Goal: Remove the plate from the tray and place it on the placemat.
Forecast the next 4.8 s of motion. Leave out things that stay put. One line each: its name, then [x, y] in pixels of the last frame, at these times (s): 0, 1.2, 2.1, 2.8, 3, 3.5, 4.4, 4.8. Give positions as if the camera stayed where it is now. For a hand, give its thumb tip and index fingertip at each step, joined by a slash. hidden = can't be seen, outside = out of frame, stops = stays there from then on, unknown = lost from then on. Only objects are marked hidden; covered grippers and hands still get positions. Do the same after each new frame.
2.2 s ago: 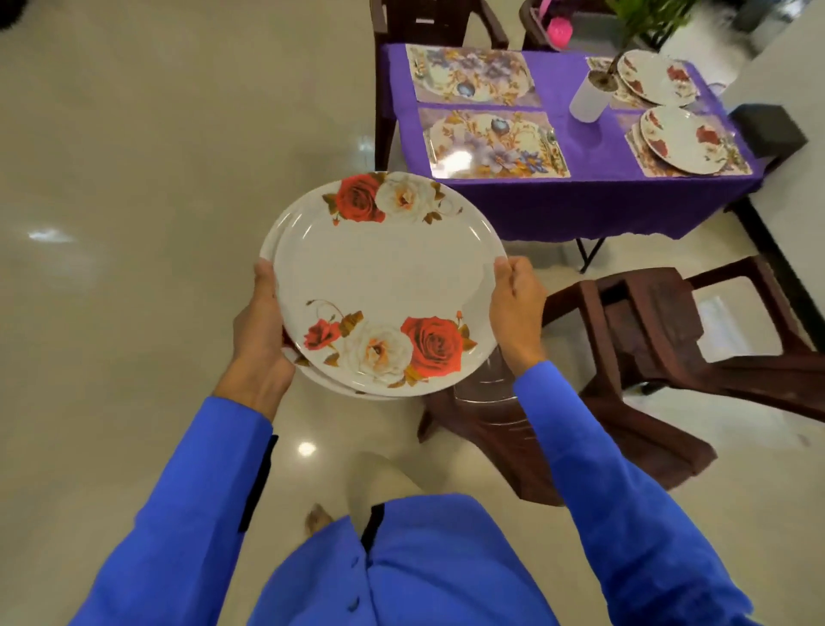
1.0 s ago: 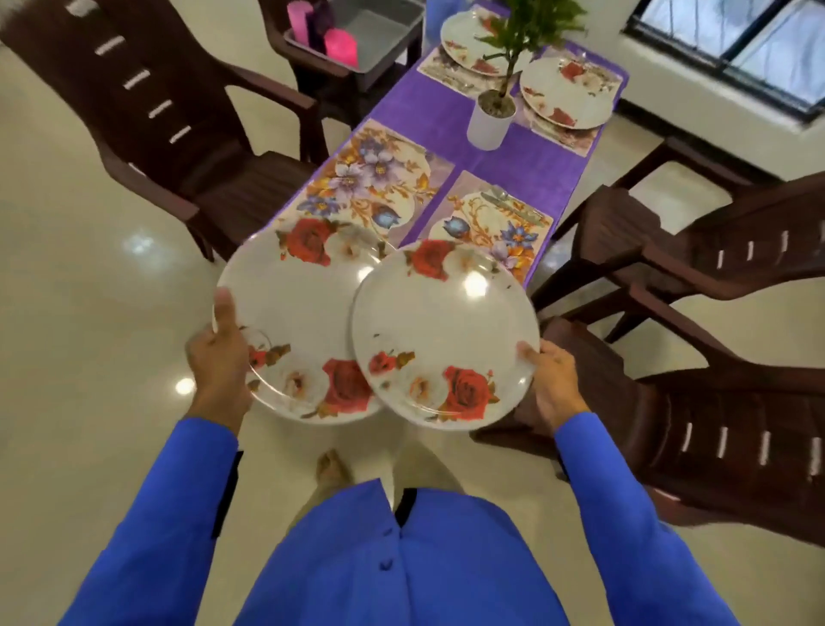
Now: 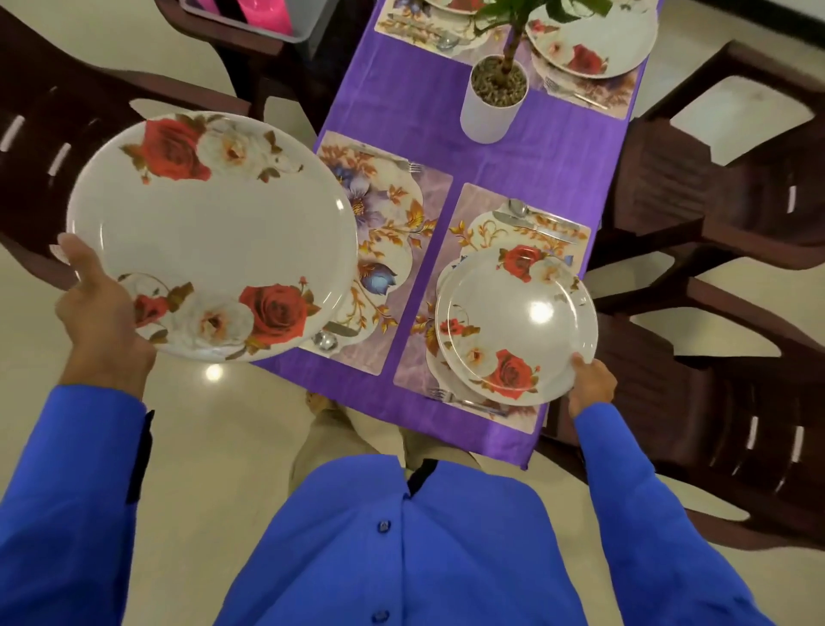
white plate with rose pattern: [522, 325] [499, 318] [500, 306] [505, 317] stops
white plate with rose pattern: [213, 236] [272, 245] [326, 223] [354, 238] [358, 240] [364, 250] [367, 243] [367, 243]
left hand: [18, 240]/[97, 270] [154, 223]/[192, 256] [251, 160]/[268, 202] [291, 174]/[304, 203] [295, 178]/[305, 205] [289, 214]/[293, 207] [248, 203]/[255, 195] [131, 215]/[152, 212]
right hand: [574, 359]/[574, 360] [565, 348]/[568, 350] [448, 248]/[446, 243] [422, 282]/[438, 272] [424, 281]/[436, 269] [429, 293]/[435, 281] [367, 297]/[373, 274] [214, 266]/[249, 270]

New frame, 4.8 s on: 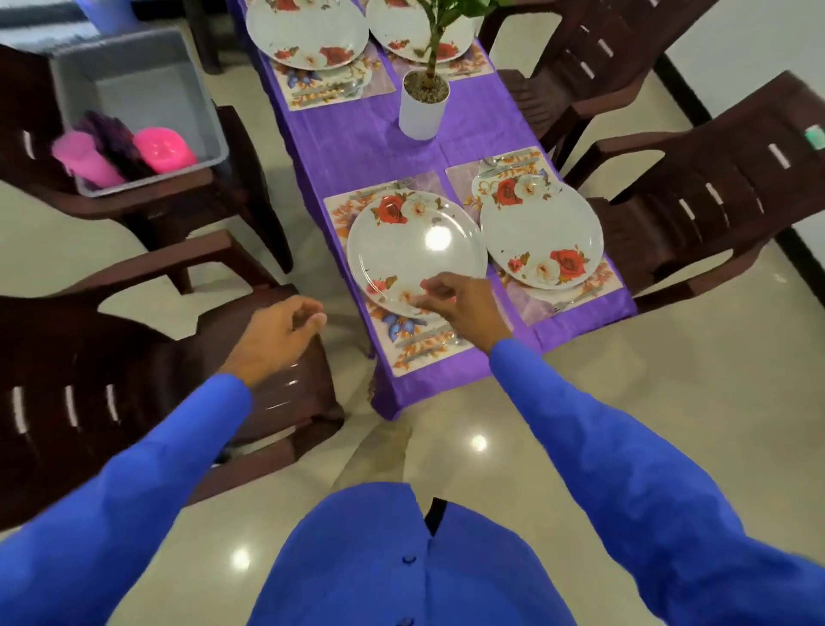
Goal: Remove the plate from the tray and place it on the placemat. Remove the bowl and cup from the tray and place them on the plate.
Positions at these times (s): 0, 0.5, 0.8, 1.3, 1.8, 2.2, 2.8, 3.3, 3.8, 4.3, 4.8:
bright pink plastic bowl: [162, 148] [162, 148] [162, 148] [162, 148] [162, 148] [162, 148] [162, 148] [162, 144] [101, 69] outside outside
left hand: [321, 317]/[322, 311] outside/[9, 337] outside outside outside outside [103, 2]/[105, 24] [123, 53]/[117, 69] [113, 26]/[121, 59] outside outside
right hand: [413, 303]/[426, 294] [166, 336]/[162, 327] outside outside outside [55, 87]/[81, 94] [189, 86]/[206, 119] [177, 111]/[189, 148] [137, 83]/[129, 87] [98, 11]/[92, 22] outside

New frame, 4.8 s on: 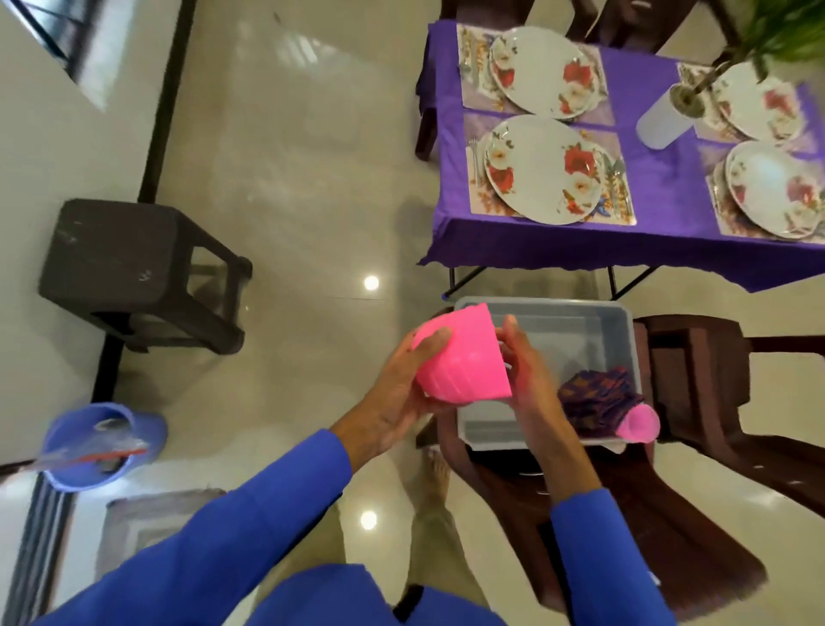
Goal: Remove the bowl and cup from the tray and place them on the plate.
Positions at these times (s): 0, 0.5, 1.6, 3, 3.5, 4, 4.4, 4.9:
bright pink plastic bowl: [473, 355] [331, 242] [515, 132] [512, 145] stops
bright pink plastic bowl: hidden hidden outside outside [555, 39] [581, 80] stops
bright pink plastic bowl: [438, 361] [294, 246] outside outside outside outside outside outside
left hand: [452, 335]/[450, 326] [300, 205]/[320, 226] outside outside outside outside outside outside
right hand: [506, 316]/[476, 327] [337, 222]/[355, 171] [505, 126]/[499, 139] outside unknown

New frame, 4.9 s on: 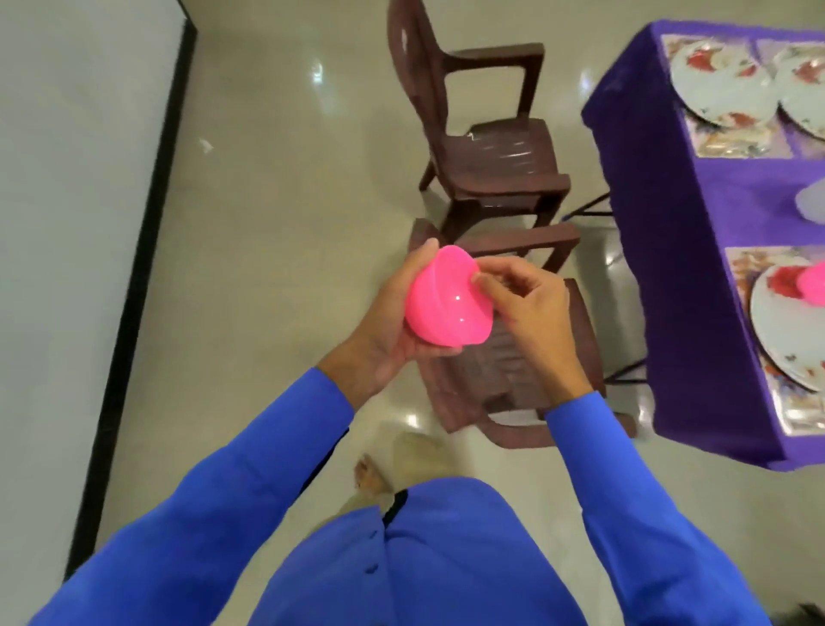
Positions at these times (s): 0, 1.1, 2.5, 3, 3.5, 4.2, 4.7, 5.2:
bright pink plastic bowl: [455, 297] outside outside outside [744, 60] [725, 83] stops
bright pink plastic bowl: [432, 302] outside outside outside outside outside outside outside
left hand: [436, 247]/[452, 267] outside outside outside outside outside outside outside
right hand: [479, 279]/[475, 265] outside outside outside [750, 21]/[746, 23] outside outside outside

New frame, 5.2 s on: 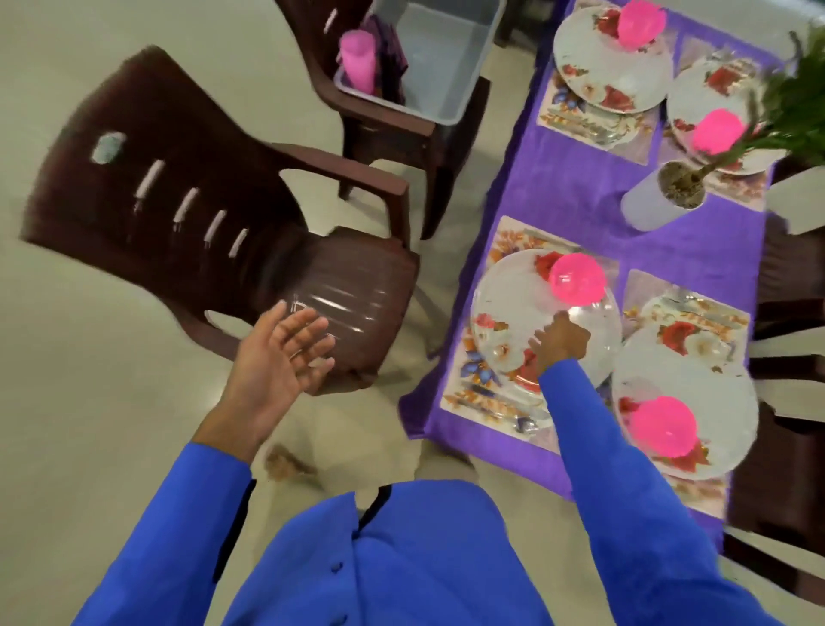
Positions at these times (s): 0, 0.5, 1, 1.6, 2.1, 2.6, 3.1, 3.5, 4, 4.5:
translucent pink cup: [358, 59] [358, 59] [358, 59] [358, 59] [358, 59] [374, 29] outside outside outside outside
left hand: [289, 306]/[317, 316] outside outside outside outside outside outside outside outside outside
right hand: [559, 317]/[549, 325] [91, 289]/[96, 295] outside outside outside/[384, 15] outside/[394, 37] outside outside outside outside

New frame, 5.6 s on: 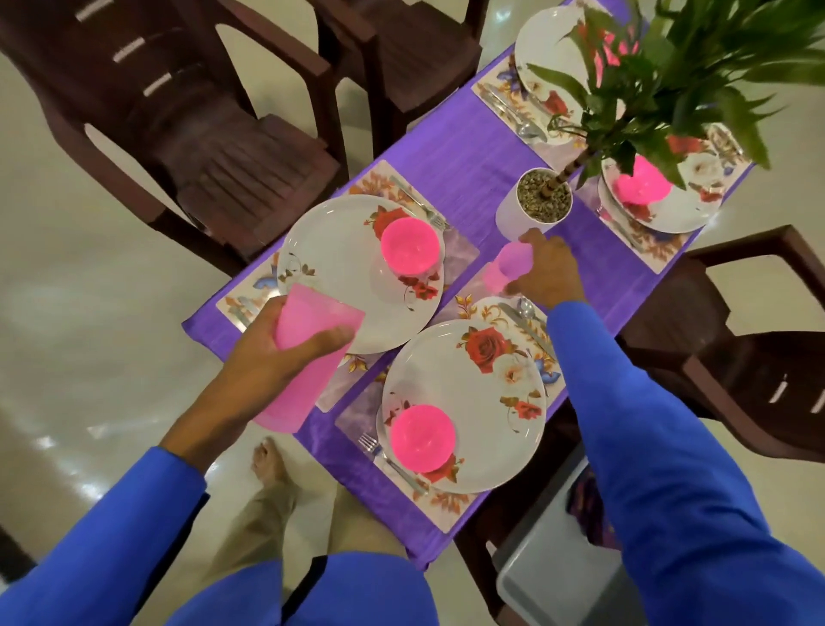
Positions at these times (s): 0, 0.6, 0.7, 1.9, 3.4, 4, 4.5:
translucent pink cup: [311, 346] [278, 414] [264, 430] [305, 393] hidden hidden hidden
translucent pink cup: hidden hidden hidden [52, 488] outside outside outside
translucent pink cup: [300, 369] [264, 418] [250, 434] [38, 492] outside outside outside
left hand: [342, 330]/[311, 299] [292, 461]/[293, 366] [274, 476]/[283, 380] [80, 518]/[60, 443] outside outside outside
right hand: [506, 293]/[525, 245] [290, 409]/[313, 353] [260, 438]/[296, 389] [288, 421]/[329, 367] outside outside outside

